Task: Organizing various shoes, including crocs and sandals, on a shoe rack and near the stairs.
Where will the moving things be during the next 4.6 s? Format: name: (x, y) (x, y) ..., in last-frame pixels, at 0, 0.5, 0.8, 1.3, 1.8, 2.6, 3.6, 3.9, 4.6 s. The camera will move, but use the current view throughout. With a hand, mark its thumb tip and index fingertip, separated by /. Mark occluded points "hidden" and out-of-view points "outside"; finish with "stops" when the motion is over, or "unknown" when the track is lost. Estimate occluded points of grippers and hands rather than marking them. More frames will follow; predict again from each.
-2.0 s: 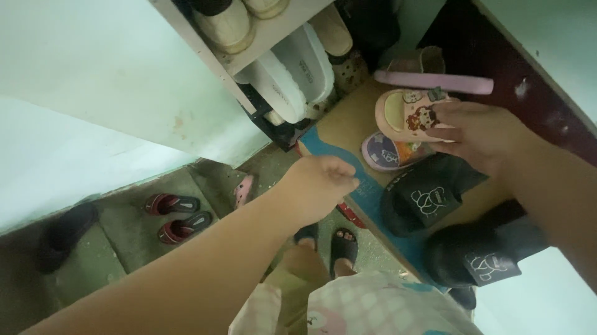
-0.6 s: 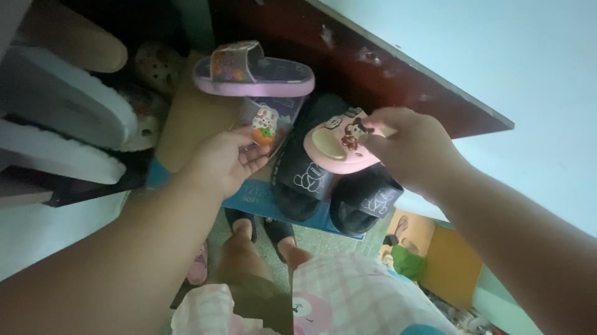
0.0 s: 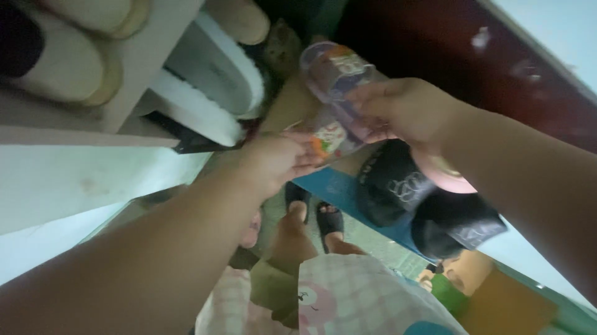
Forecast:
purple bunny slide sandal: (326, 138) (310, 136) (319, 134) (317, 149) (310, 149) outside hidden hidden hidden
purple bunny slide sandal: (341, 79) (334, 88) (326, 84) (323, 99) (316, 97) hidden hidden hidden hidden
left hand: (302, 151)/(314, 139) (286, 142)/(295, 134) (286, 135)/(294, 128) (288, 149)/(296, 141) (290, 143)/(301, 134) (222, 85)/(232, 87) (184, 93)/(192, 41) (213, 88)/(213, 35) (230, 76)/(217, 22)
right hand: (363, 106)/(351, 100) (345, 75)/(338, 76) (351, 93)/(343, 86) (339, 130)/(333, 117) (323, 126)/(314, 109) outside outside outside outside

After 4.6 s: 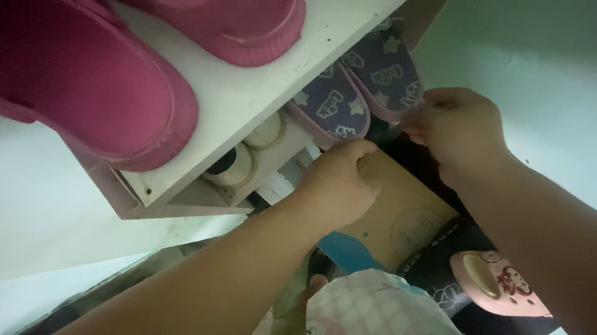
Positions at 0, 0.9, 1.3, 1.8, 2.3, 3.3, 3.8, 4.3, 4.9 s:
purple bunny slide sandal: (384, 70) (398, 108) stops
left hand: (376, 183)/(368, 145) (373, 164)/(367, 124) (396, 179)/(404, 145) (375, 164)/(403, 116) (293, 107)/(299, 37) (183, 100)/outside (167, 122)/outside (190, 114)/outside (120, 19)/outside
right hand: (437, 141)/(415, 113) (420, 110)/(428, 79) (431, 74)/(447, 22) (423, 14)/outside (426, 15)/outside outside (220, 78)/outside (241, 64)/outside outside

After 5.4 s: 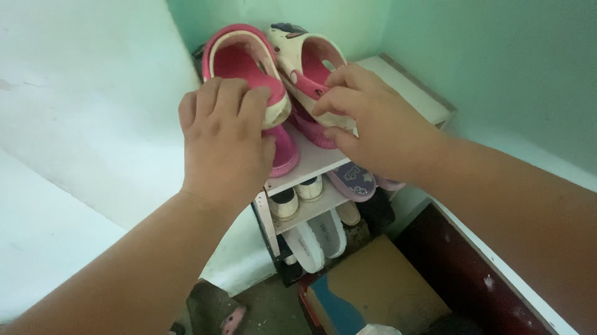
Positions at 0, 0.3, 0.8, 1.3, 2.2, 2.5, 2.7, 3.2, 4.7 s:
left hand: (264, 138)/(266, 96) (270, 136)/(264, 70) (260, 151)/(253, 92) (193, 222)/(162, 174) outside outside outside outside outside
right hand: (331, 137)/(320, 116) (328, 142)/(316, 120) (317, 143)/(308, 117) (224, 199)/(205, 169) outside outside outside unknown

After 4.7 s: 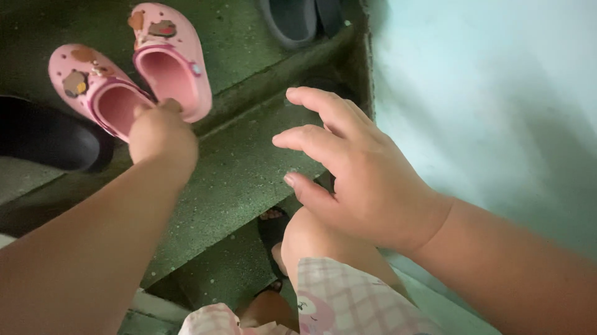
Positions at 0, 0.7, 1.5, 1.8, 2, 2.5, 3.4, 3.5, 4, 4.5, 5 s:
pair of light pink clogs with charms: (135, 76) (218, 63) (547, 269) outside outside hidden hidden hidden hidden hidden hidden
left hand: (170, 132)/(178, 111) (225, 128)/(222, 114) (523, 322)/(513, 307) outside outside unknown
right hand: (292, 183)/(280, 141) (316, 185)/(313, 139) outside/(572, 309) outside outside unknown

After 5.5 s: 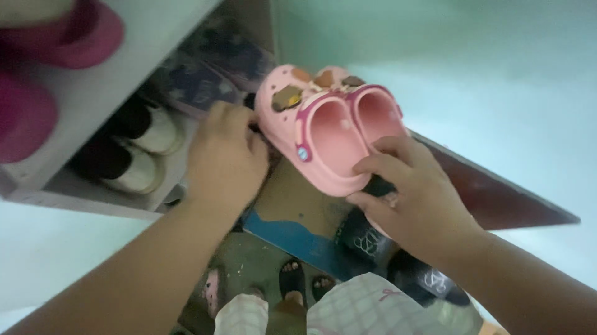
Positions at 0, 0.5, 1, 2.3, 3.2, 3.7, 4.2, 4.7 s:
purple bunny slide sandal: (198, 86) (185, 100) (165, 104) (231, 142) (76, 34) (158, 45) outside outside
purple bunny slide sandal: (238, 58) (238, 58) (217, 74) (310, 148) (259, 46) outside outside outside
pair of light pink clogs with charms: (331, 126) (333, 154) (329, 150) (392, 143) (350, 127) (338, 117) (317, 81) outside
left hand: (255, 134)/(253, 120) (243, 143)/(235, 111) (224, 88)/(188, 74) (295, 150)/(277, 137) (233, 30)/(218, 10) (241, 41)/(232, 28) (235, 7)/outside (202, 8)/outside
right hand: (359, 202)/(360, 173) (351, 227)/(353, 196) (348, 225)/(348, 192) (414, 219)/(422, 191) (369, 212)/(376, 180) (356, 207)/(363, 175) (352, 196)/(362, 161) (327, 125)/(339, 82)

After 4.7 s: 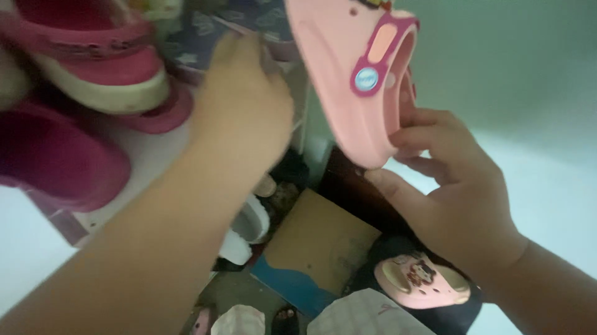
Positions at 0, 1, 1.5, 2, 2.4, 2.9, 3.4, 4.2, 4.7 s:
purple bunny slide sandal: (201, 42) (211, 59) (222, 77) stops
purple bunny slide sandal: (257, 20) hidden hidden (239, 16) (239, 16) (239, 16) (239, 16) hidden hidden
pair of light pink clogs with charms: (359, 74) outside outside outside outside outside outside hidden hidden
pair of white and black sneakers: (160, 207) (160, 207) (160, 207) (160, 207) (160, 207) (160, 207) (160, 207) (160, 207) (159, 185)
left hand: (269, 61)/(263, 38) (245, 40)/outside (224, 68)/(192, 14) (206, 77)/(181, 44) (209, 78)/(193, 63) (218, 83)/(208, 59) (245, 142)/(239, 121) (208, 257)/(193, 221) (175, 223)/(142, 171)
right hand: (375, 177)/(391, 141) (287, 71)/outside (272, 8)/outside (261, 28)/outside (291, 11)/outside (277, 45)/outside (285, 98)/(265, 34) (275, 249)/(261, 203) (270, 271)/(252, 230)

